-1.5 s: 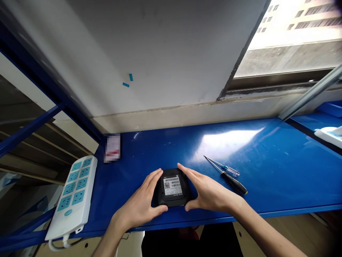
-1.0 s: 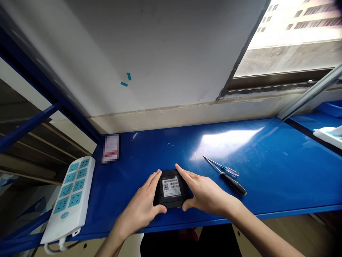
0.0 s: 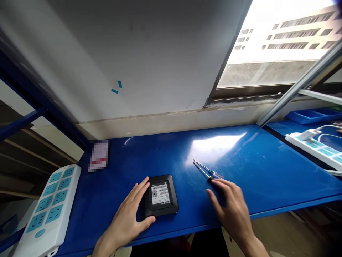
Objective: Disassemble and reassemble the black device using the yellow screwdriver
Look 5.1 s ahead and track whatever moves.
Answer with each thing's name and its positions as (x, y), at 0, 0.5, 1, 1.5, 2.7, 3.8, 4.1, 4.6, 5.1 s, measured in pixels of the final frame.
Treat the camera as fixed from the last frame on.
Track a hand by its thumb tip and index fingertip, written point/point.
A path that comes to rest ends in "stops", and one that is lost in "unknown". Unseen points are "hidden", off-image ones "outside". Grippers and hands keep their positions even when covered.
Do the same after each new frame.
black and yellow screwdriver: (213, 183) (218, 187) (195, 156) (175, 156) (187, 165) (192, 171) (183, 170) (193, 174) (192, 172)
right hand: (207, 193)/(210, 182) (219, 193)/(221, 188) (198, 159)/(200, 157) (176, 157)/(180, 157) (192, 162)/(193, 165) (197, 166)/(198, 171) (185, 170)/(192, 169) (197, 169)/(200, 171) (196, 169)/(200, 170)

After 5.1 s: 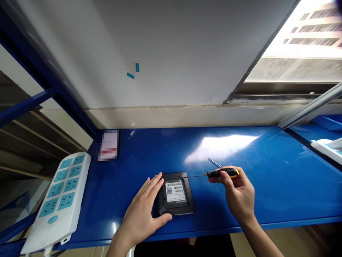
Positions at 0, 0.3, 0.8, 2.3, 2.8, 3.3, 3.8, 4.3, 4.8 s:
black and yellow screwdriver: (216, 173) (215, 175) (211, 198) (213, 162) (228, 204) (230, 210) (228, 207) (225, 205) (215, 171)
right hand: (219, 170)/(221, 171) (218, 174)/(221, 173) (213, 205)/(214, 197) (220, 161)/(219, 160) (239, 200)/(234, 196) (238, 211)/(236, 204) (236, 209)/(234, 202) (231, 198)/(229, 206) (222, 169)/(220, 171)

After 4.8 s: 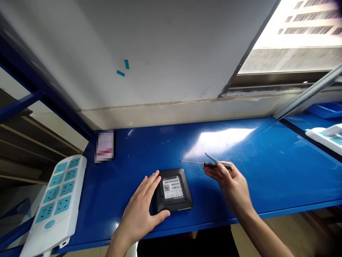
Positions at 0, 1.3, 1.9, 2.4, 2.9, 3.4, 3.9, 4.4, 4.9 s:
black and yellow screwdriver: (212, 165) (194, 179) (192, 180) (191, 180) (191, 180) (198, 186) (198, 204) (198, 226) (213, 190)
left hand: (165, 208)/(161, 176) (166, 210)/(161, 176) (166, 210)/(161, 176) (166, 210)/(162, 176) (165, 210)/(162, 176) (166, 210)/(162, 176) (166, 209)/(162, 177) (166, 210)/(164, 201) (165, 210)/(163, 199)
right hand: (217, 163)/(217, 165) (198, 171)/(197, 175) (195, 174)/(195, 178) (194, 173)/(194, 178) (193, 173)/(194, 178) (199, 181)/(201, 183) (196, 207)/(201, 203) (198, 236)/(200, 228) (218, 191)/(219, 189)

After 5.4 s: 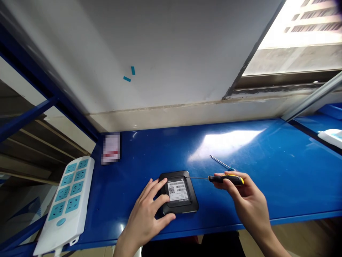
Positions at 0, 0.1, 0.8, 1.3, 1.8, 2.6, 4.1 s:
black and yellow screwdriver: (220, 179) (220, 180) (211, 165) (207, 158) (211, 149) (216, 151) (220, 161)
black device with white label: (178, 192) (178, 192) (177, 192) (176, 191) (180, 176) (187, 177) (186, 176)
left hand: (169, 212)/(169, 203) (169, 212)/(169, 203) (166, 210)/(169, 191) (164, 210)/(164, 174) (173, 194)/(173, 161) (180, 200)/(176, 159) (181, 195)/(175, 159)
right hand: (223, 178)/(224, 175) (223, 179)/(225, 174) (217, 165)/(218, 152) (212, 155)/(212, 139) (219, 147)/(220, 132) (221, 146)/(222, 135) (220, 155)/(225, 141)

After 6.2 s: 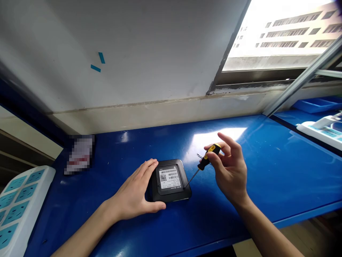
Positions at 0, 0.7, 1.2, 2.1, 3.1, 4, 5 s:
black and yellow screwdriver: (206, 160) (206, 159) (207, 160) (181, 158) (183, 162) stops
right hand: (210, 153)/(216, 135) (217, 152)/(210, 138) (211, 152)/(211, 138) (185, 150)/(185, 138) (185, 159)/(186, 141) (187, 158)/(186, 143) (188, 158)/(186, 143)

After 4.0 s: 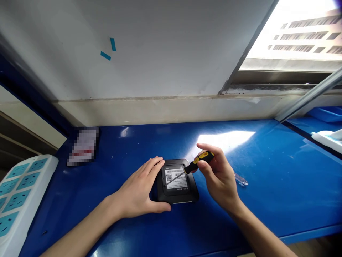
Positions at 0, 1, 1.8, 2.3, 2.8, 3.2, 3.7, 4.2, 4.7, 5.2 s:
black and yellow screwdriver: (194, 164) (194, 164) (214, 149) (217, 149) (214, 150) (214, 150) (214, 148) (214, 148) (214, 149) (234, 166)
right hand: (199, 159)/(198, 143) (200, 160)/(199, 144) (221, 140)/(225, 130) (222, 140)/(228, 129) (223, 144)/(229, 130) (223, 143)/(226, 133) (219, 143)/(226, 132) (224, 142)/(226, 130) (221, 143)/(226, 129) (239, 162)/(250, 146)

